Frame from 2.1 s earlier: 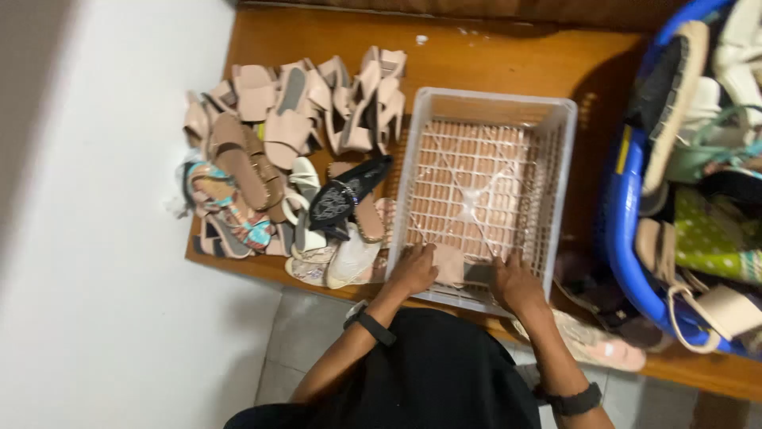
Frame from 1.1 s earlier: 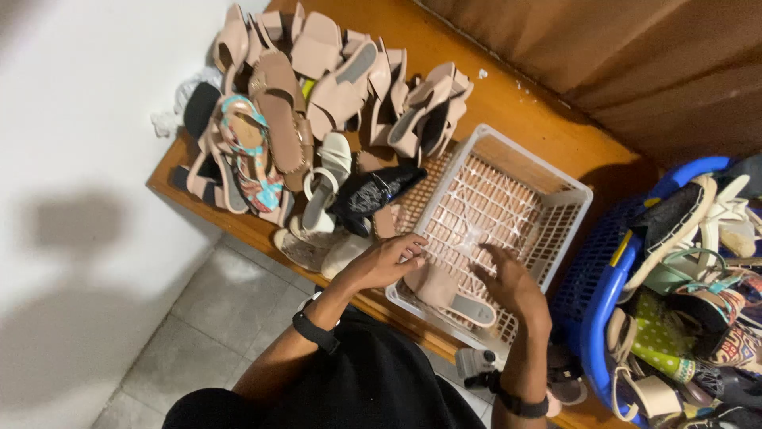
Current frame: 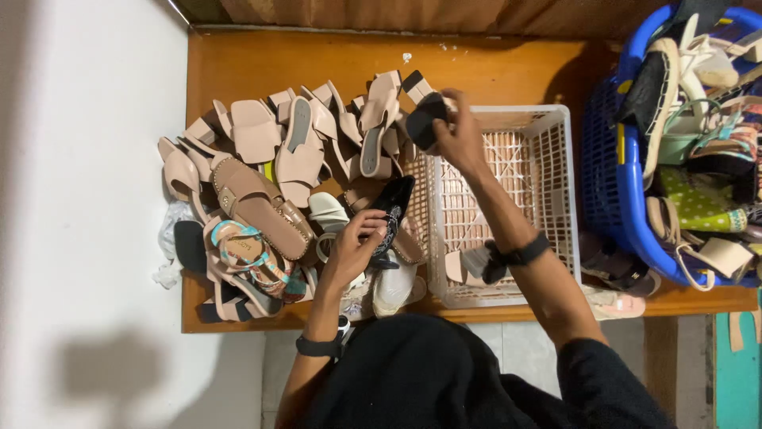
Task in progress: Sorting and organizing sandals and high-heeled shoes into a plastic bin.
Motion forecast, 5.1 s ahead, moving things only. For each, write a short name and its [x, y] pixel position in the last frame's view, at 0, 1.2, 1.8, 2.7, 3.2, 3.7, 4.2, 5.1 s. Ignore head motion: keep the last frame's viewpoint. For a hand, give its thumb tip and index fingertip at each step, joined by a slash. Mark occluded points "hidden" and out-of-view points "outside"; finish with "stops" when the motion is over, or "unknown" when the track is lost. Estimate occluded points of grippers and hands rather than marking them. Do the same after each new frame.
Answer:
beige heeled mule sandal: [426, 113] [548, 261] [530, 259] [527, 264] [520, 264] [523, 265] [536, 264] [536, 264]
left hand: [383, 229]/[383, 214] [506, 274]/[503, 240] [487, 273]/[487, 243] [489, 273]/[490, 252] [480, 263]/[482, 255] [487, 282]/[482, 250] [472, 260]/[454, 234] [370, 223]/[357, 204]
right hand: [435, 122]/[442, 92] [605, 255]/[589, 240] [572, 274]/[564, 237] [564, 277]/[559, 246] [552, 275]/[547, 241] [557, 277]/[552, 241] [545, 260]/[540, 226] [381, 168]/[384, 142]

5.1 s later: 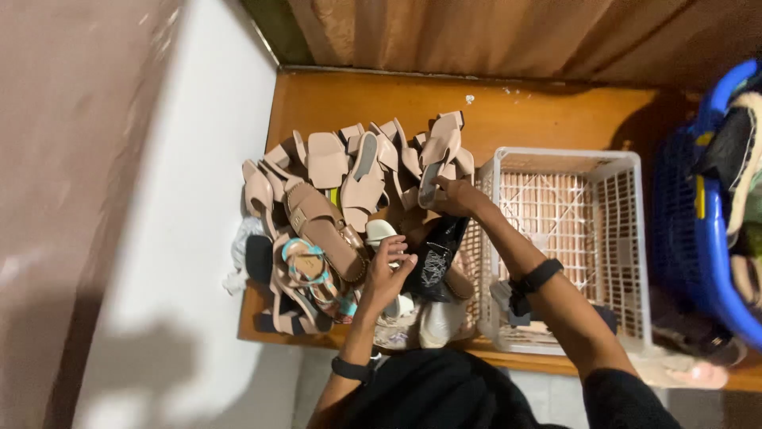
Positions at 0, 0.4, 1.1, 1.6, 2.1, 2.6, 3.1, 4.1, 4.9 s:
beige heeled mule sandal: [438, 161] [432, 154] [461, 218] [542, 272] [607, 313] [657, 319] [627, 297] [580, 273] [563, 277]
left hand: [414, 257]/[403, 237] [405, 252]/[398, 234] [454, 263]/[444, 241] [521, 294]/[509, 260] [574, 323]/[579, 291] [627, 304]/[631, 292] [657, 307]/[631, 279] [554, 290]/[535, 269] [575, 327]/[553, 294]
right hand: [429, 205]/[435, 181] [427, 195]/[425, 180] [499, 281]/[497, 234] [574, 325]/[566, 293] [645, 354]/[648, 290] [672, 360]/[674, 286] [654, 323]/[664, 259] [644, 297]/[649, 267] [625, 292]/[611, 270]

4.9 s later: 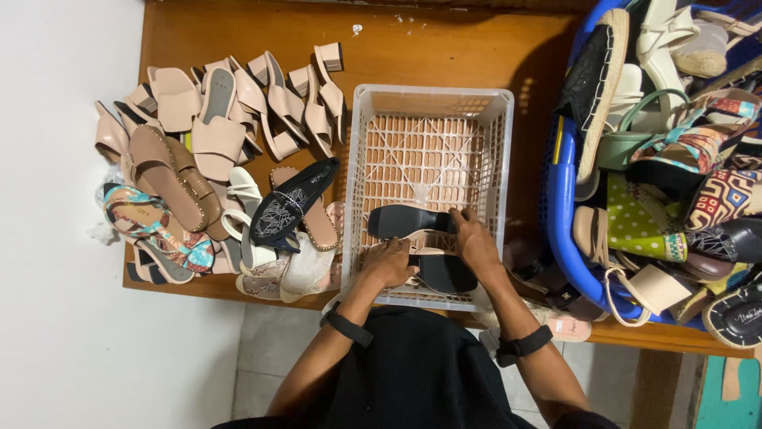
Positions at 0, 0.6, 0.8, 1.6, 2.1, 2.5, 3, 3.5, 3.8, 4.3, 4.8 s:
beige heeled mule sandal: [412, 222] [391, 220] [391, 220] [391, 220] [391, 220] [391, 220] [391, 220] [391, 220] [391, 220] hidden hidden
beige heeled mule sandal: [331, 92] [331, 92] [331, 92] [333, 93] [347, 101] [344, 99] [325, 148] [395, 237] [412, 231] [418, 224] [426, 214]
left hand: [416, 270]/[405, 238] [410, 253]/[401, 224] [372, 245]/[367, 217] [268, 184]/[261, 165] [270, 182]/[267, 166] [264, 180]/[260, 164] [245, 187]/[238, 162] [316, 279]/[322, 216] [348, 276]/[348, 226] [380, 247]/[379, 216] [397, 226]/[380, 199]
right hand: [463, 233]/[453, 211] [444, 234]/[450, 201] [418, 237]/[430, 204] [293, 120]/[303, 92] [324, 113]/[329, 97] [314, 97]/[319, 84] [295, 149]/[294, 112] [414, 238]/[387, 226] [465, 224]/[444, 222] [449, 264]/[451, 201] [452, 241]/[461, 191]

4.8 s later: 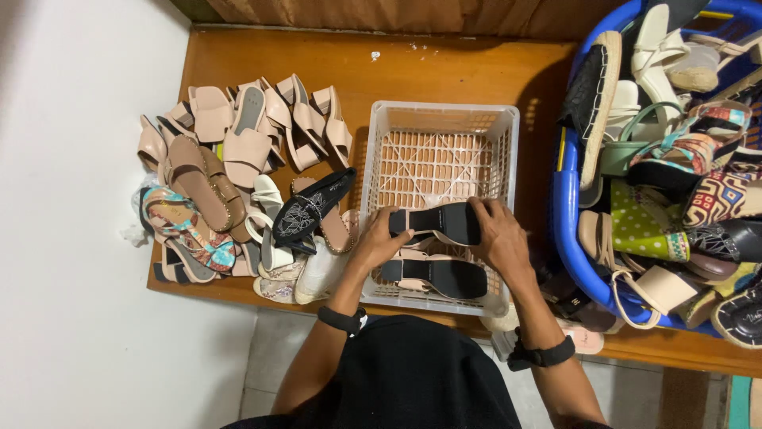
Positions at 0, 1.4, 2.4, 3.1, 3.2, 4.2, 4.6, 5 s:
beige heeled mule sandal: [438, 223] [432, 233] [427, 238] [440, 239] stops
beige heeled mule sandal: [306, 116] [306, 116] [306, 116] [306, 116] [306, 116] [279, 117] [264, 112] [268, 186]
left hand: [410, 232]/[394, 207] [418, 263]/[408, 236] [375, 252]/[373, 229] [260, 217]/[259, 202] [259, 207]/[258, 192] [263, 190]/[261, 176] [247, 186]/[248, 173] [275, 215]/[272, 188]
right hand: [464, 246]/[473, 197] [460, 251]/[462, 218] [434, 259]/[442, 227] [287, 211]/[296, 182] [285, 190]/[295, 164] [285, 122]/[278, 108] [270, 121]/[267, 94] [278, 220]/[281, 174]

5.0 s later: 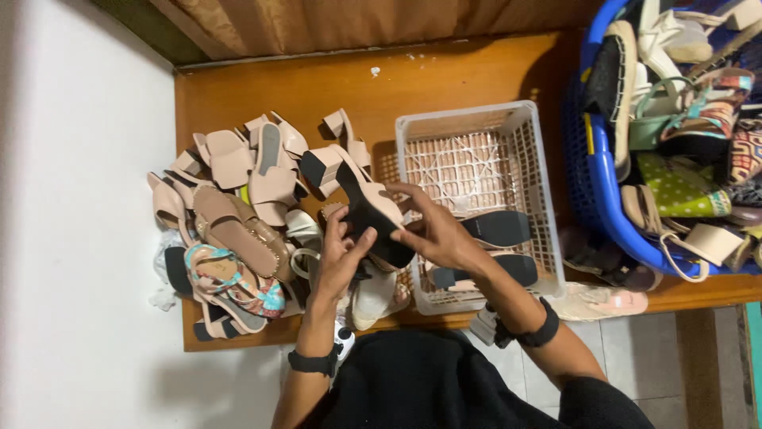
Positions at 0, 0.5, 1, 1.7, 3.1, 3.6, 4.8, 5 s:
beige heeled mule sandal: [361, 205] [432, 198] [505, 185] [484, 177] [476, 199] [476, 197] stops
left hand: [371, 232]/[353, 206] [468, 240]/[434, 204] [486, 224]/[500, 171] [469, 200]/[489, 162] [479, 213]/[490, 187] [482, 209]/[489, 187] [519, 203]/[511, 169] [476, 231]/[458, 195]
right hand: [393, 235]/[388, 189] [481, 275]/[472, 219] [564, 190]/[588, 130] [539, 174]/[545, 141] [567, 233]/[573, 207] [563, 241]/[567, 210] [551, 244]/[548, 206] [517, 246]/[519, 209]

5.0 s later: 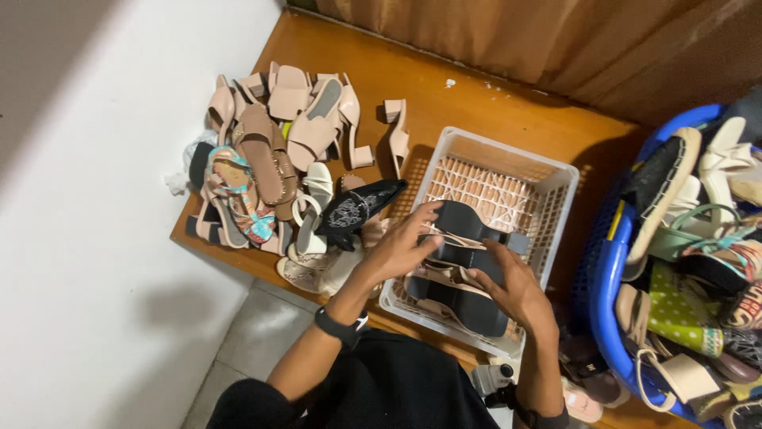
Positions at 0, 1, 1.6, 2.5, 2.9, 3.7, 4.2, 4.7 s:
beige heeled mule sandal: [398, 138] [378, 131] [383, 137] [405, 237] [427, 226] [482, 206] [472, 212] [510, 189]
left hand: [439, 240]/[437, 202] [317, 191]/[319, 173] [314, 192]/[314, 176] [387, 236]/[385, 195] [446, 248]/[425, 197] [491, 212]/[506, 198] [473, 219]/[498, 204] [513, 220]/[512, 188]
right hand: [472, 273]/[491, 242] [365, 134]/[377, 124] [378, 145]/[383, 126] [406, 258]/[420, 201] [426, 282]/[448, 217] [494, 298]/[507, 271] [502, 300]/[512, 275] [523, 272]/[542, 246]

